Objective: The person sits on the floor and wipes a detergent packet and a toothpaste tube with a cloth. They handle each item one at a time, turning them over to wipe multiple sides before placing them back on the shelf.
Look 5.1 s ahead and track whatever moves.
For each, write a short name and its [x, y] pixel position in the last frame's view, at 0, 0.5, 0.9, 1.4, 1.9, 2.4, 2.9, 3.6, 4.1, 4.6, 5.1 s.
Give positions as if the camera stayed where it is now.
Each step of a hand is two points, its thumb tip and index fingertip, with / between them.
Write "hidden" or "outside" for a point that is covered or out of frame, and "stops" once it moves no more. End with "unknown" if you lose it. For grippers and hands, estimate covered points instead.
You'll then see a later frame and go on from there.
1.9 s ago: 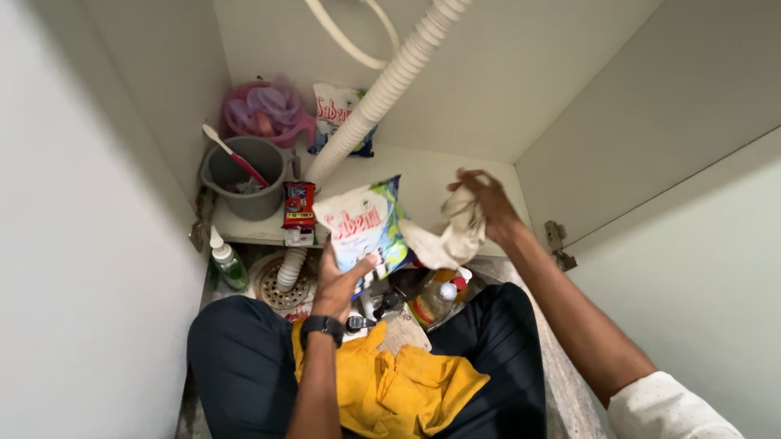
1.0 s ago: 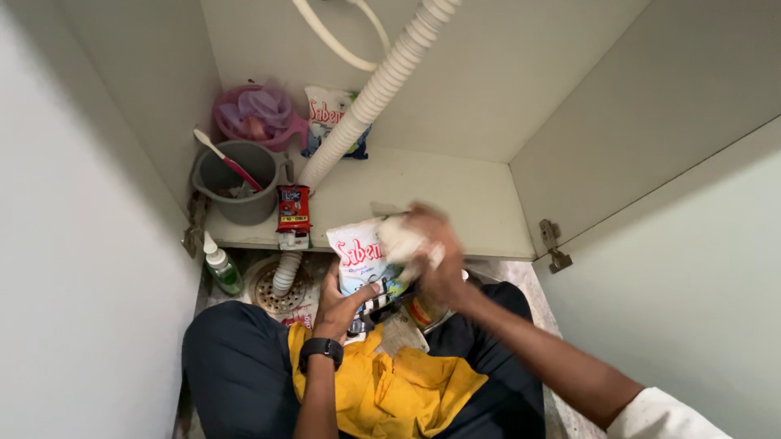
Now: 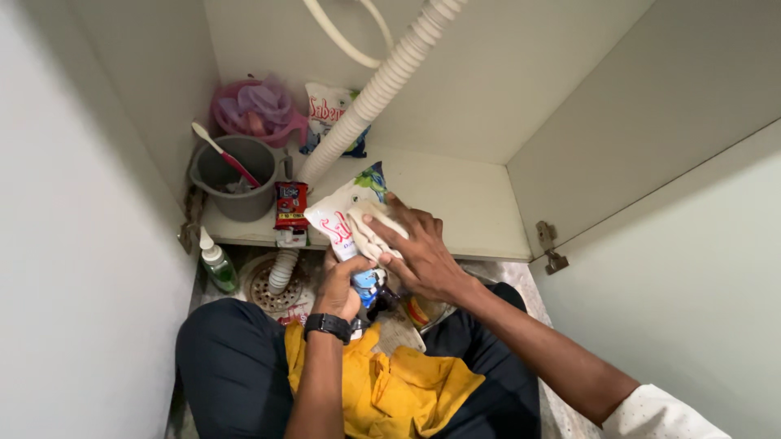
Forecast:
white and blue Sabena detergent packet: [354, 226] [350, 224] [343, 219] [350, 197] [364, 198] [374, 213] [369, 217] [376, 205] [374, 211] [368, 207] [343, 192]
off-white wiping cloth: [372, 232] [383, 236] [385, 228] [383, 234] [400, 223] [412, 232] [411, 226] [390, 244] [395, 232] [389, 226] [390, 211]
left hand: [368, 261]/[364, 234] [363, 254]/[358, 225] [373, 233]/[362, 213] [378, 220]/[370, 202] [394, 229]/[385, 205] [399, 236]/[392, 214] [394, 242]/[389, 221] [390, 223]/[392, 219] [385, 222]/[392, 218] [384, 214]/[391, 209] [358, 202]/[367, 189]
right hand: [382, 254]/[367, 219] [384, 241]/[381, 209] [389, 221]/[394, 190] [386, 235]/[394, 201] [406, 223]/[417, 191] [416, 220]/[423, 191] [418, 217]/[423, 188] [394, 247]/[399, 209] [393, 233]/[395, 197] [394, 224]/[392, 189] [386, 394]/[361, 374]

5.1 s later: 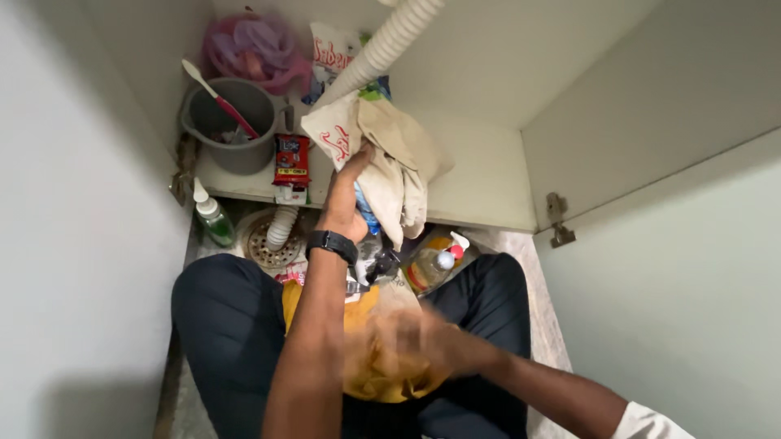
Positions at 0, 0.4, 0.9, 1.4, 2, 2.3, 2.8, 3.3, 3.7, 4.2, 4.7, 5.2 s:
white and blue Sabena detergent packet: [348, 140] [358, 155] [358, 148] [364, 154] [387, 155] [388, 181] [393, 178] [398, 207] [390, 225] [391, 198] [399, 205] [402, 199]
off-white wiping cloth: [397, 165] [398, 187] [403, 193] [402, 198] [382, 208] [412, 199] [407, 192] [429, 214] [386, 194] [418, 175] [427, 179] [447, 204]
left hand: [364, 152]/[373, 139] [377, 170]/[385, 153] [376, 166]/[388, 152] [377, 169]/[385, 155] [355, 160]/[387, 156] [356, 164]/[390, 160] [389, 181]/[392, 172] [404, 203]/[404, 188] [407, 235]/[398, 197] [411, 222]/[407, 196] stops
right hand: [380, 352]/[356, 330] [418, 209]/[429, 170] [465, 222]/[413, 269] [436, 194]/[439, 190] [378, 214]/[381, 166] [416, 170]/[419, 134] [406, 179]/[413, 135] [434, 156]/[434, 138] [394, 195]/[390, 160] [423, 167]/[425, 136] [424, 155]/[429, 125] [441, 152]/[432, 155]

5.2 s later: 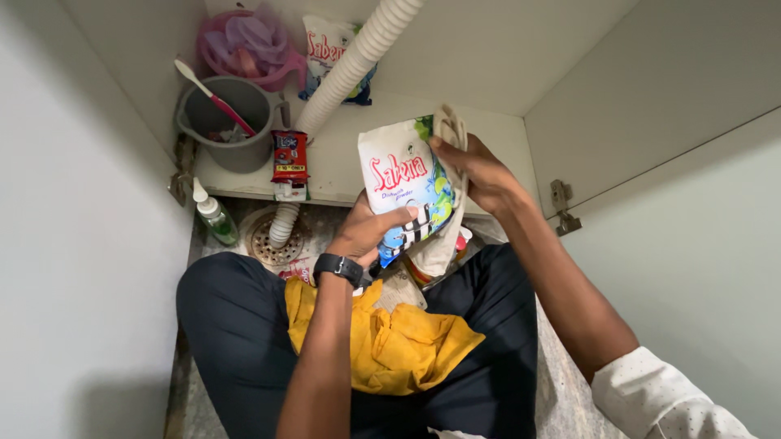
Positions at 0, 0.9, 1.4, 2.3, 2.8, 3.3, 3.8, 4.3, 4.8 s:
white and blue Sabena detergent packet: [405, 185] [383, 146] [402, 185] [356, 166] [347, 158] [344, 165] [352, 145] [365, 163] [359, 170]
off-white wiping cloth: [451, 189] [424, 177] [454, 148] [407, 197] [386, 216] [382, 211] [392, 194] [414, 168] [442, 161]
left hand: [413, 214]/[411, 182] [395, 195]/[388, 176] [407, 219]/[401, 188] [340, 168]/[376, 150] [340, 174]/[384, 163] [347, 177]/[386, 162] [329, 184]/[364, 161] [323, 170]/[359, 142] [295, 168]/[341, 131]
right hand: [443, 135]/[434, 139] [379, 207]/[368, 162] [453, 137]/[435, 146] [378, 231]/[382, 192] [376, 267]/[365, 224] [365, 249]/[347, 200] [370, 234]/[374, 174] [395, 195]/[407, 165] [433, 177]/[420, 174]

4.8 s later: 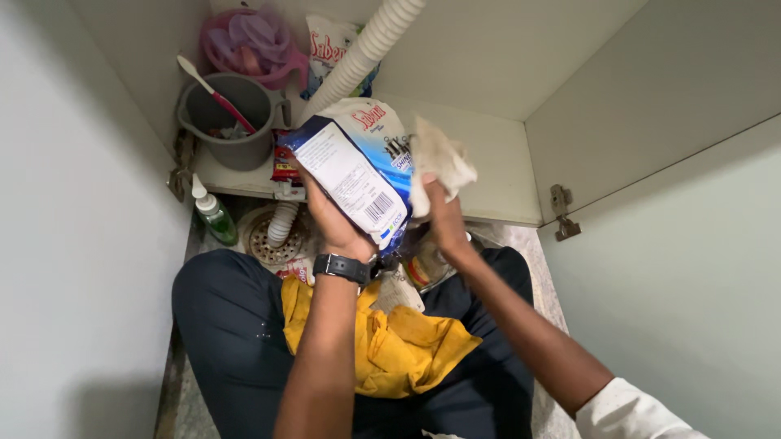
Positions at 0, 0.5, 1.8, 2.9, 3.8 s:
white and blue Sabena detergent packet: [358, 171] [368, 187] [386, 184] [408, 184] [350, 201]
off-white wiping cloth: [439, 165] [412, 183] [436, 252] [412, 272] [361, 230]
left hand: [294, 167]/[341, 132] [338, 177]/[376, 165] [312, 149]/[369, 131] [404, 205]/[385, 173] [314, 184]/[360, 160]
right hand: [431, 180]/[418, 177] [413, 211]/[412, 159] [438, 207]/[429, 181] [423, 204]/[413, 183] [361, 253]/[351, 202]

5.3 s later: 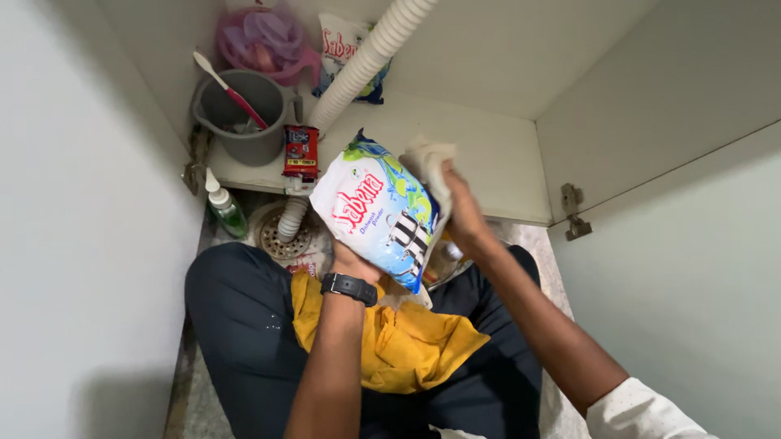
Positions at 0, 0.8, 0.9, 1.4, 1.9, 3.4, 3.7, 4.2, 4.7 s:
white and blue Sabena detergent packet: [378, 210] [351, 197] [354, 200] [366, 213] [379, 199] [404, 243] [402, 243] [398, 237] [396, 234]
off-white wiping cloth: [430, 168] [414, 286] [415, 289] [420, 287] [396, 245] [404, 165] [398, 184] [446, 168] [423, 160]
left hand: [341, 198]/[380, 183] [314, 189]/[357, 176] [315, 189]/[358, 177] [324, 205]/[366, 188] [317, 186]/[385, 169] [360, 197]/[406, 194] [370, 212]/[398, 202] [361, 218]/[393, 211] [355, 212]/[390, 198]
right hand: [453, 163]/[423, 171] [417, 228]/[395, 229] [418, 230]/[396, 227] [423, 225]/[412, 226] [387, 246]/[382, 199] [412, 175]/[407, 161] [413, 181]/[409, 165] [452, 142]/[443, 137] [435, 152]/[433, 156]

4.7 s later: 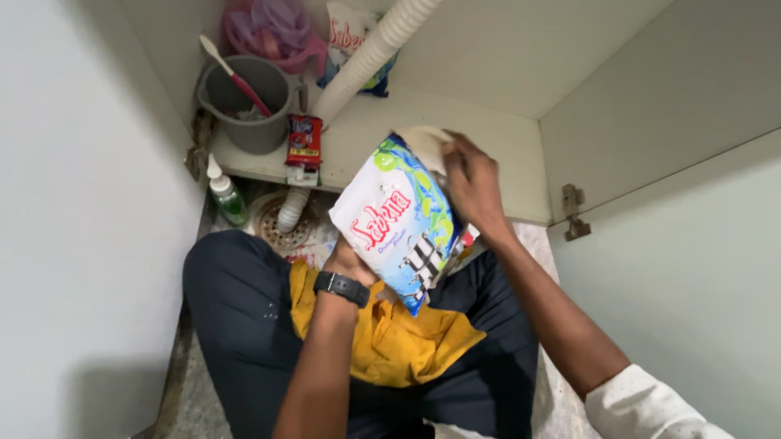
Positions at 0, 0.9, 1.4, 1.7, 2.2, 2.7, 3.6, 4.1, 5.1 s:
white and blue Sabena detergent packet: [398, 224] [389, 208] [395, 206] [409, 194] [410, 178] [395, 140] [386, 137] [386, 149] [391, 145]
off-white wiping cloth: [430, 149] [448, 150] [422, 180] [461, 163] [469, 154] [384, 200] [413, 166] [436, 149] [405, 161]
left hand: [357, 199]/[393, 187] [333, 183]/[393, 170] [352, 173]/[394, 163] [353, 175]/[400, 158] [395, 179]/[422, 165] [359, 156]/[408, 150] [369, 154]/[400, 137] [375, 158]/[403, 137] [365, 168]/[396, 145]
right hand: [443, 141]/[441, 145] [472, 152]/[473, 143] [442, 193]/[437, 165] [467, 174]/[479, 156] [486, 160]/[489, 151] [412, 213]/[414, 167] [422, 199]/[439, 160] [439, 164]/[428, 146] [413, 178]/[425, 132]

